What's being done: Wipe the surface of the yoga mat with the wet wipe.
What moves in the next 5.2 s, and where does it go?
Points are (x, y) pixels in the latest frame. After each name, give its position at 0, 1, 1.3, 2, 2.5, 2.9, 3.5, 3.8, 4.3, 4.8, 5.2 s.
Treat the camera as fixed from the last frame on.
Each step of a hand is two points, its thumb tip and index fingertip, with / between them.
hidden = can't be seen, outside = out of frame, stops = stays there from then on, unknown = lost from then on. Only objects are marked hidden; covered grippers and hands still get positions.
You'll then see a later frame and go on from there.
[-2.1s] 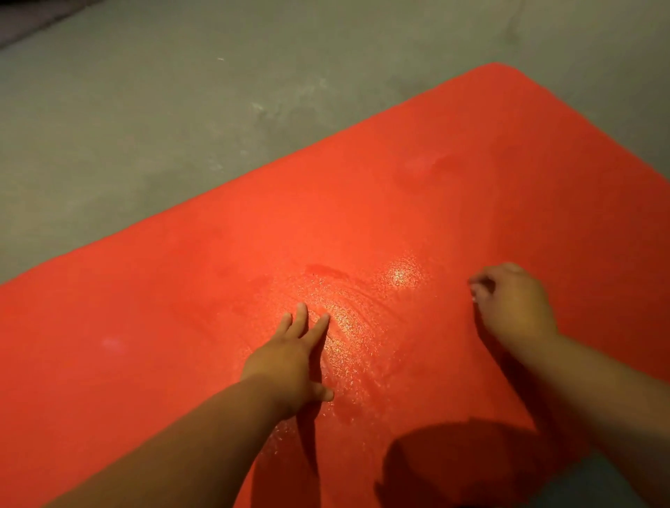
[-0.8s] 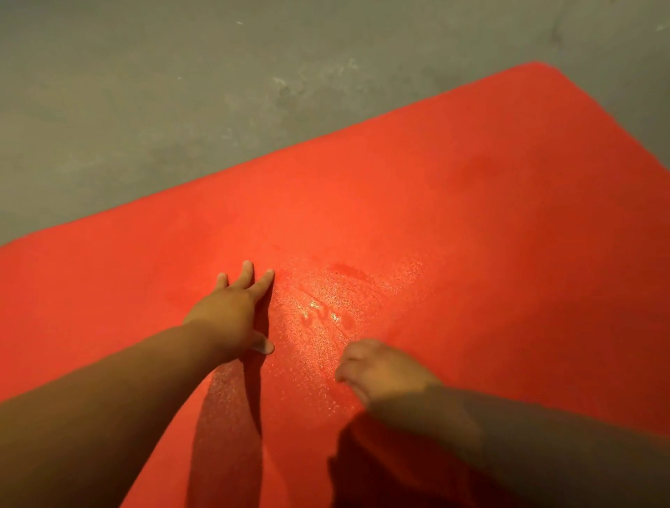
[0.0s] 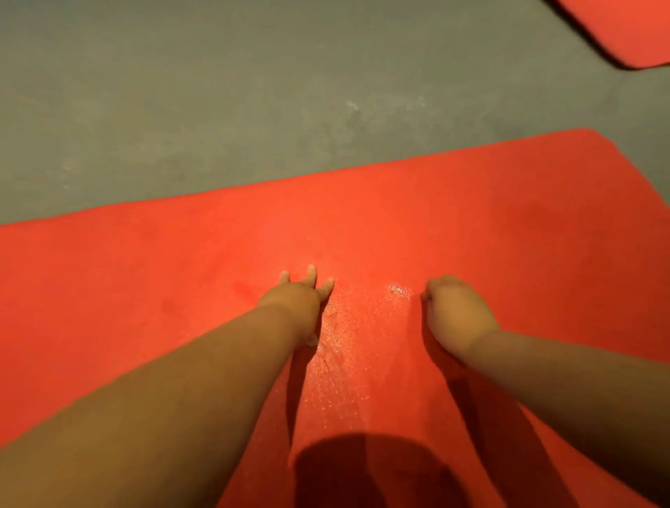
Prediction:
small white wet wipe: hidden hidden hidden hidden hidden hidden hidden (360, 203) (382, 188) (361, 173) (319, 179)
left hand: (311, 342)/(332, 275) (282, 342)/(302, 279) (270, 320)/(277, 266) (247, 315)/(265, 247) (252, 313)/(260, 240) (250, 288)/(252, 226) (238, 290)/(249, 213) (237, 291)/(251, 211) (238, 290)/(251, 209) stops
right hand: (435, 296)/(428, 296) (382, 338)/(372, 333) (401, 297)/(394, 295) (283, 326)/(275, 324) (288, 304)/(281, 302) (345, 244)/(342, 243) (314, 255)/(307, 252) (364, 207)/(361, 204) (384, 193)/(384, 191) (362, 176)/(361, 175) (327, 182)/(321, 182)

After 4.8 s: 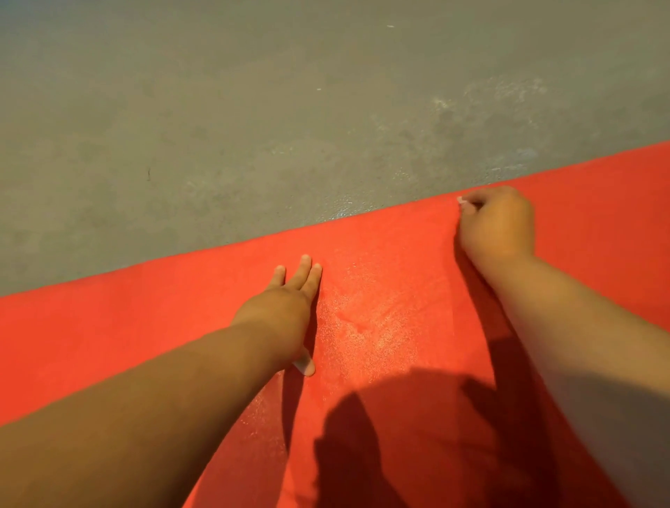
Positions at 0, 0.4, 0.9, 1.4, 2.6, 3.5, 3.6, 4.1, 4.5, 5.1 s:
small white wet wipe: (461, 199) (402, 211) (468, 191) (526, 212) hidden hidden hidden hidden hidden hidden
left hand: (307, 370)/(318, 257) (306, 369)/(318, 254) (307, 368)/(318, 255) (310, 366)/(320, 253) outside/(435, 382) outside/(463, 428) outside/(473, 452) outside outside outside
right hand: (463, 204)/(459, 201) (414, 215)/(404, 213) (485, 200)/(476, 199) (542, 220)/(533, 217) (516, 487)/(506, 490) (658, 487)/(626, 469) outside outside outside outside

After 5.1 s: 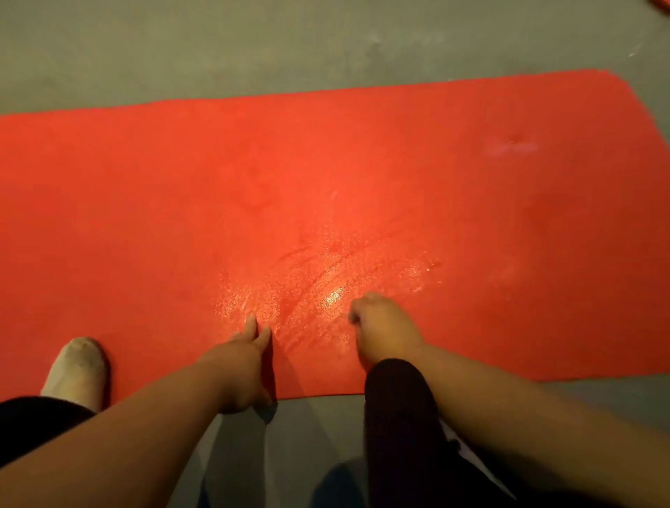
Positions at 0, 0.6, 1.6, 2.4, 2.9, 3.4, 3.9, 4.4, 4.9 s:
small white wet wipe: hidden (355, 352) (439, 360) (453, 327) hidden hidden hidden hidden hidden
left hand: (275, 406)/(271, 313) (320, 346)/(326, 309) (300, 349)/(327, 306) (327, 346)/(326, 305) (322, 348)/(319, 318) (362, 339)/(371, 270) (381, 263)/(381, 205) (378, 229)/(384, 176) (362, 248)/(377, 193)
right hand: (367, 319)/(353, 313) (369, 352)/(357, 352) (456, 361)/(442, 358) (463, 336)/(449, 329) (412, 302)/(407, 302) (395, 299)/(389, 296) (415, 288)/(405, 283) (411, 241)/(408, 242) (400, 235)/(393, 234)

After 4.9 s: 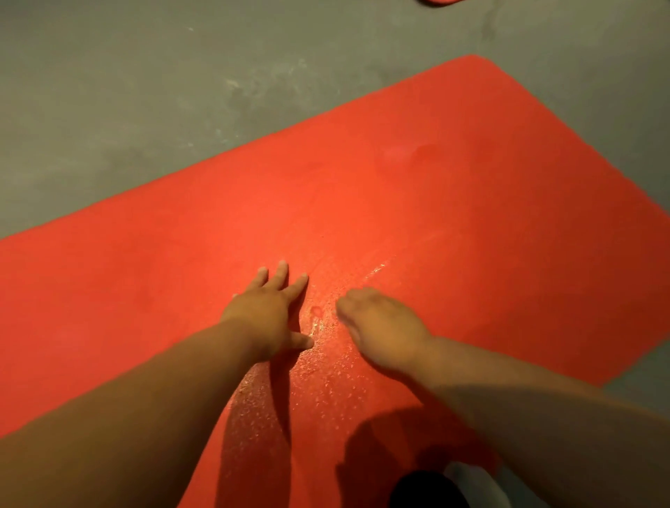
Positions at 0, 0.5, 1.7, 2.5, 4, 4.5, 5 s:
small white wet wipe: hidden (327, 304) (384, 180) (334, 190) (336, 124) (317, 117) (303, 146)
left hand: (315, 344)/(306, 268) (298, 313)/(293, 252) (273, 267)/(276, 196) (254, 254)/(247, 184) (249, 253)/(236, 172) stops
right hand: (351, 312)/(344, 314) (339, 295)/(336, 299) (392, 181)/(391, 181) (340, 189)/(342, 192) (341, 120)/(344, 122) (326, 118)/(324, 121) (308, 144)/(306, 146)

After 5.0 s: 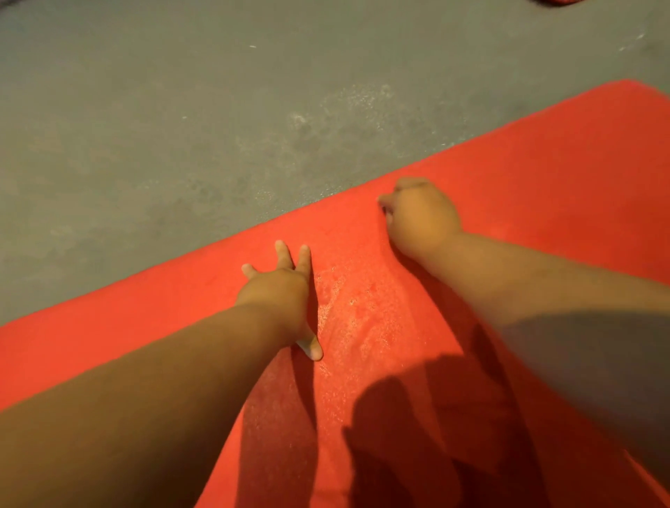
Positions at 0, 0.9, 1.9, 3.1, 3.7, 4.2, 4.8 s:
small white wet wipe: (395, 224) (350, 472) hidden hidden hidden outside outside
left hand: (315, 357)/(303, 240) (291, 488)/(300, 462) unknown
right hand: (394, 208)/(388, 207) (362, 476)/(363, 492) unknown

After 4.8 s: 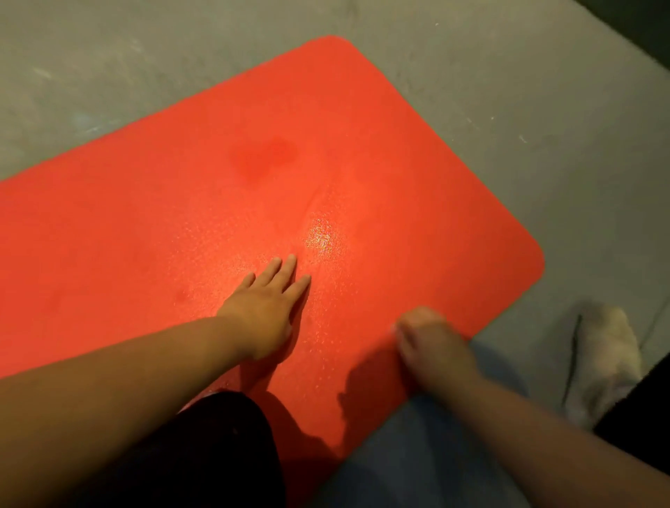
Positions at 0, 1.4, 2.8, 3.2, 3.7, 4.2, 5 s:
small white wet wipe: (398, 329) (468, 289) (408, 250) (338, 308) (336, 265) (339, 215) (264, 246)
left hand: (291, 307)/(308, 266) (324, 301)/(319, 247) (310, 281)/(288, 214) (306, 280)/(289, 213) (297, 274)/(279, 215) (280, 249)/(250, 200) (255, 215)/(227, 189)
right hand: (401, 331)/(405, 339) (477, 294)/(473, 293) (413, 253)/(410, 254) (348, 302)/(340, 305) (339, 267)/(332, 268) (345, 214)/(350, 217) (267, 250)/(269, 253)

